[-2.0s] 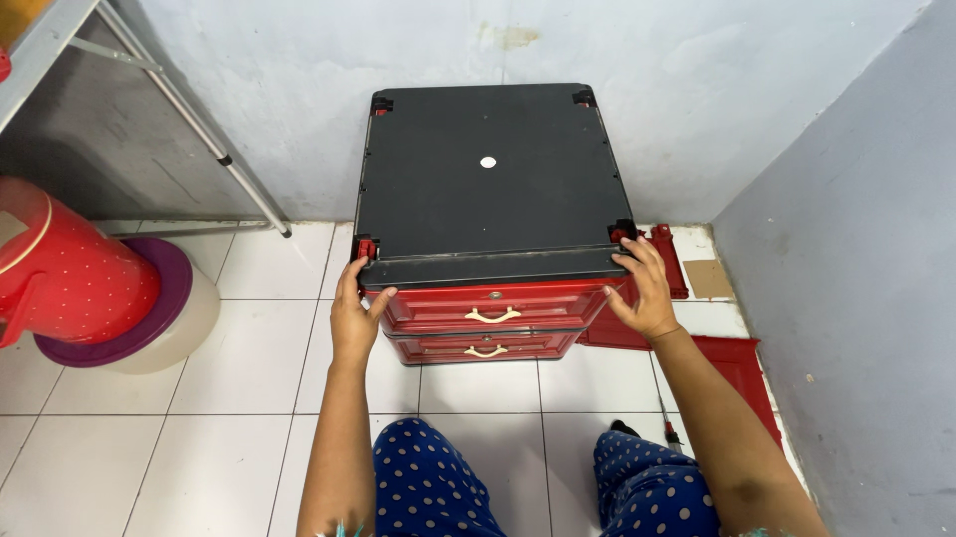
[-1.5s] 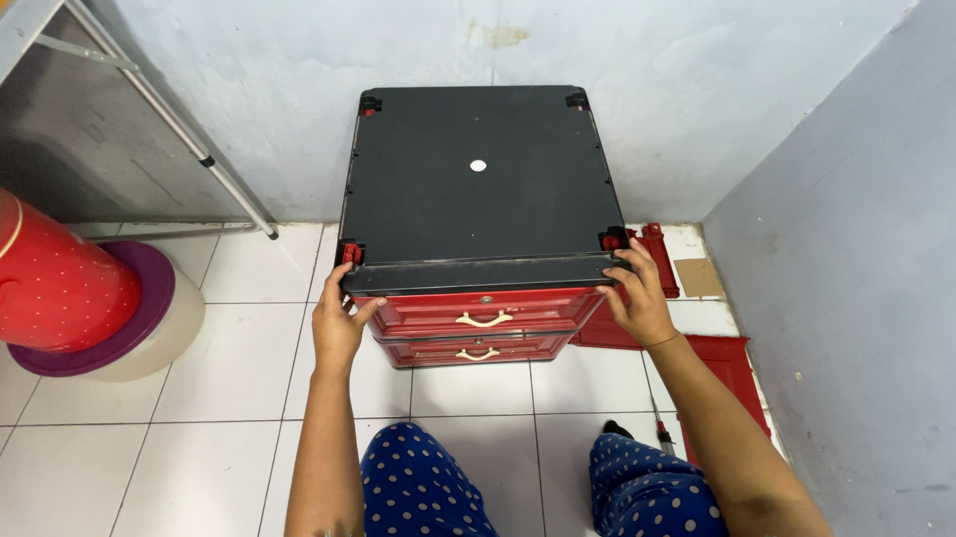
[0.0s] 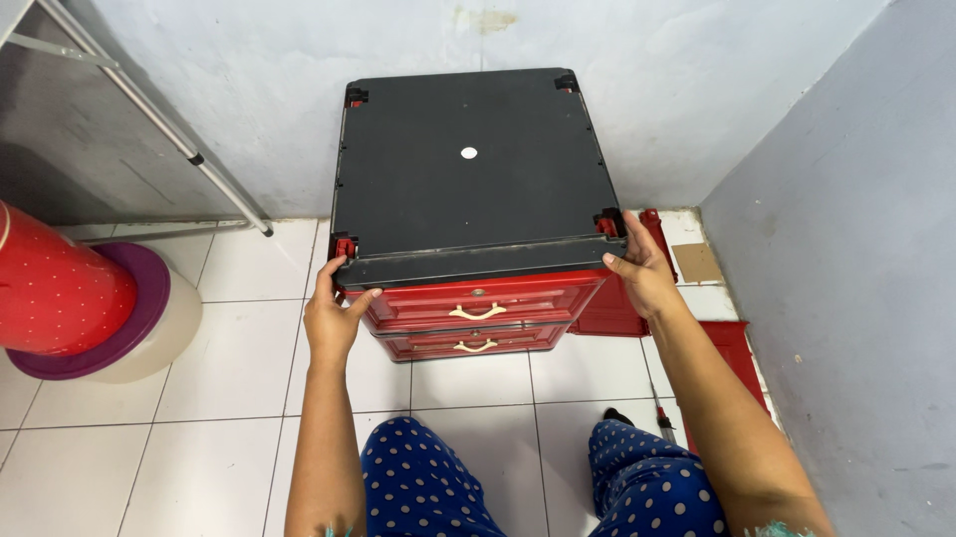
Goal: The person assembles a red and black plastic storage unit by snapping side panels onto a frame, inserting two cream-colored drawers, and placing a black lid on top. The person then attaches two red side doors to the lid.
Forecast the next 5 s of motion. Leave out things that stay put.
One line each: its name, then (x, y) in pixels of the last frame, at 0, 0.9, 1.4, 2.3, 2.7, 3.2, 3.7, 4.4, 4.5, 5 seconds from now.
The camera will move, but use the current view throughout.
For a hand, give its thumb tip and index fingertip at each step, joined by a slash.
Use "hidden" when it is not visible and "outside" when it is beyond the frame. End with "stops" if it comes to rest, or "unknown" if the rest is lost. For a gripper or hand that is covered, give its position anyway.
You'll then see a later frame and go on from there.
left hand: (380, 291)/(345, 256) (379, 290)/(346, 257) (376, 289)/(346, 256) (375, 282)/(331, 247) (376, 284)/(339, 260) (344, 272)/(330, 258) (344, 262)/(335, 243) (359, 196)/(334, 178) (358, 198)/(333, 179) (353, 217)/(323, 204)
right hand: (608, 257)/(624, 211) (611, 257)/(622, 215) (606, 260)/(619, 217) (624, 257)/(624, 222) (624, 257)/(622, 223) (620, 260)/(618, 225) (611, 235)/(611, 214) (583, 170)/(593, 149) (581, 172)/(591, 151) (602, 203)/(609, 184)

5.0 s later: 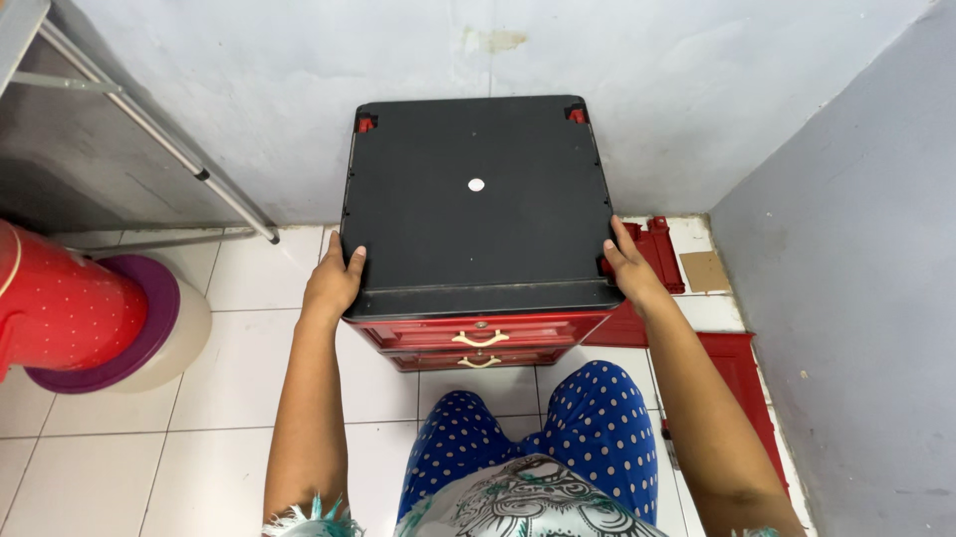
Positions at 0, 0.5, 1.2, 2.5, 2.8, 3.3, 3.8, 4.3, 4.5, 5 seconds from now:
left hand: (360, 249)/(330, 233) (334, 294)/(343, 276) (351, 322)/(337, 302) (363, 321)/(339, 300) (349, 316)/(338, 298) (352, 315)/(333, 286) (515, 313)/(518, 281) (635, 327)/(609, 253) (630, 327)/(607, 251) (618, 326)/(604, 255)
right hand: (608, 240)/(616, 218) (624, 275)/(627, 252) (594, 329)/(630, 253) (597, 330)/(623, 257) (611, 302)/(625, 256) (623, 288)/(628, 256) (694, 255)/(659, 251) (685, 146)/(658, 200) (638, 151)/(629, 201) (584, 165)/(601, 202)

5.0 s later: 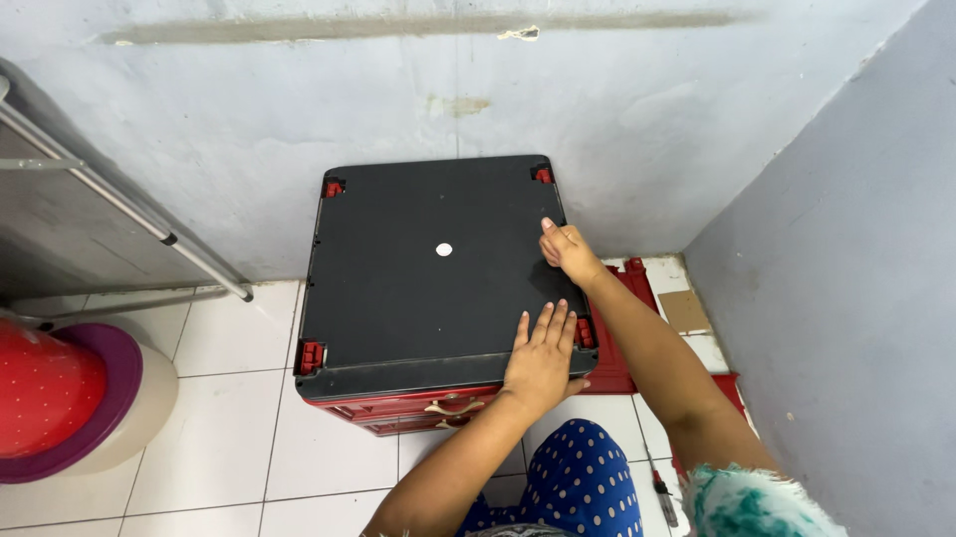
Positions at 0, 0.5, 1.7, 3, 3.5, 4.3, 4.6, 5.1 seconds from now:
left hand: (586, 386)/(569, 312) (587, 391)/(571, 317) (526, 401)/(528, 332) (534, 410)/(526, 349) (301, 360)/(295, 348) (305, 357)/(303, 343) (308, 356)/(304, 339) (312, 357)/(310, 339)
right hand: (545, 221)/(565, 256) (570, 229)/(578, 272) (577, 276)/(577, 258) (582, 316)/(592, 289) (586, 348)/(589, 314) (592, 347)/(590, 317) (595, 348)/(593, 318) (601, 345)/(598, 317)

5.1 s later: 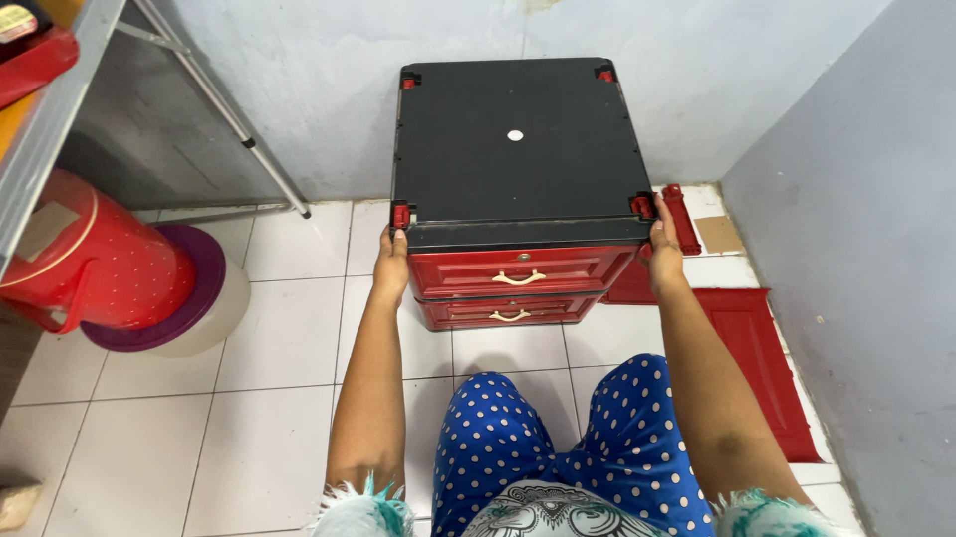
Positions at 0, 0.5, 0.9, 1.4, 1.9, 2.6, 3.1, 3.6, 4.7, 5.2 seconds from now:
red side panel with corner posts: (630, 279) (630, 279) (630, 279) (630, 279) (632, 238) (639, 235) (723, 172) (674, 107) (553, 93) (556, 70)
left hand: (398, 231)/(390, 222) (395, 235)/(370, 217) (616, 254)/(614, 218) (669, 175)/(655, 147) (676, 178)/(663, 159) (677, 184)/(662, 166) (683, 173)/(671, 156) (648, 167)/(651, 161) (597, 228)/(594, 211) unknown
right hand: (661, 218)/(658, 196) (661, 235)/(656, 220) (702, 286)/(688, 272) (724, 279)/(712, 268) (621, 309)/(621, 290) (608, 278)/(605, 270) (667, 275)/(684, 243) (661, 272)/(651, 234) (656, 181)/(654, 157) (646, 172)/(646, 151)

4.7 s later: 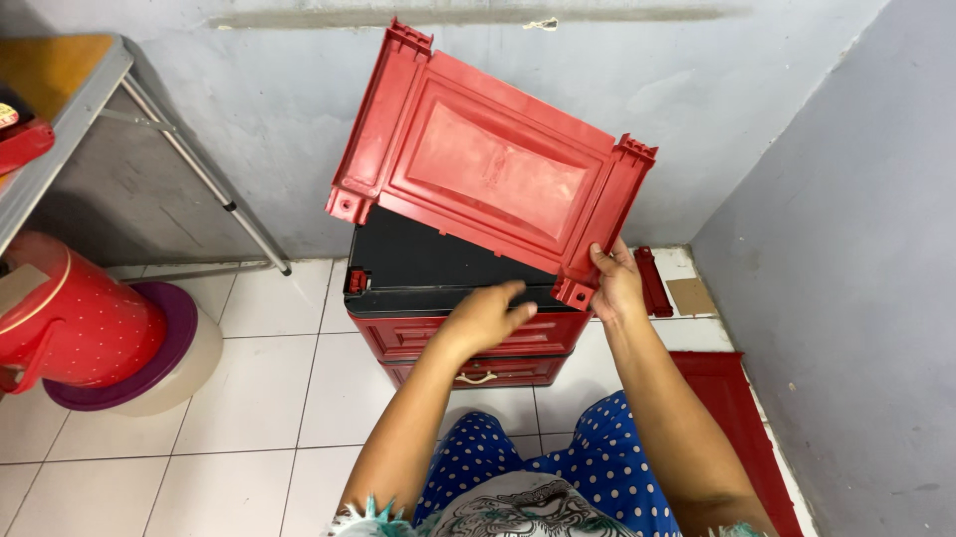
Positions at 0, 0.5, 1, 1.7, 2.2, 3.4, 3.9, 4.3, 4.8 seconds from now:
red side panel with corner posts: (493, 167) (496, 148) (486, 151) (441, 206) (344, 135) stops
right hand: (595, 244)/(594, 222) (587, 236)/(588, 217) (586, 226)/(584, 205) (564, 193)/(563, 170) (472, 219)/(464, 207) (433, 253)/(431, 239) stops

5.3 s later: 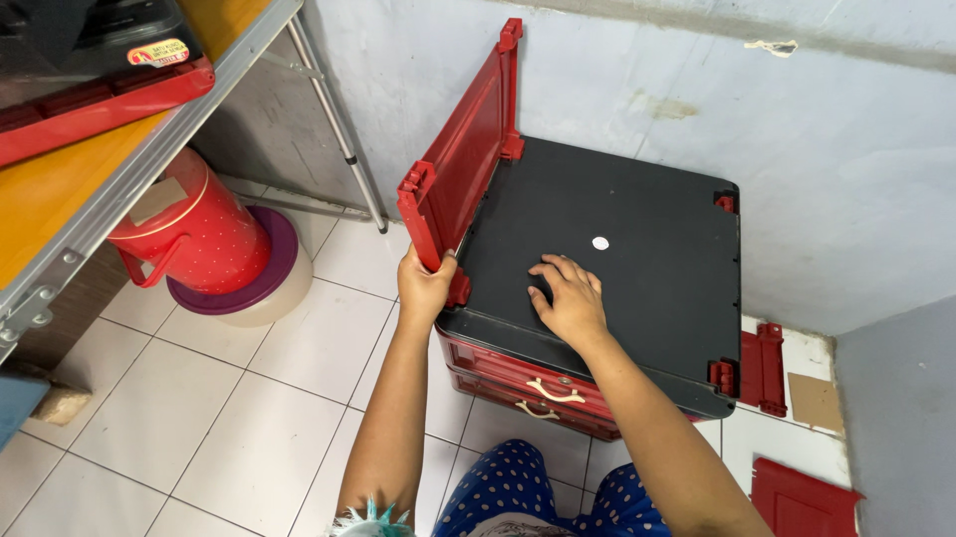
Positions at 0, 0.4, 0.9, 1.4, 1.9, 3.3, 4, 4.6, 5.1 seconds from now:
red side panel with corner posts: (468, 157) (466, 157) (479, 147) (478, 153) (479, 154) (474, 158) (477, 155) (481, 148) (487, 120)
left hand: (451, 251)/(443, 239) (450, 251)/(442, 239) (460, 254)/(453, 249) (457, 250)/(448, 244) (462, 250)/(453, 239) (463, 255)/(452, 257) (468, 260)/(454, 254) (478, 267)/(453, 237) (475, 254)/(480, 233)
right hand: (532, 293)/(533, 274) (533, 292)/(533, 273) (532, 292)/(533, 272) (534, 292)/(535, 272) (481, 339)/(470, 290) (473, 352)/(459, 291) (473, 353)/(463, 293) (483, 323)/(473, 282) (499, 8)/(499, 25)

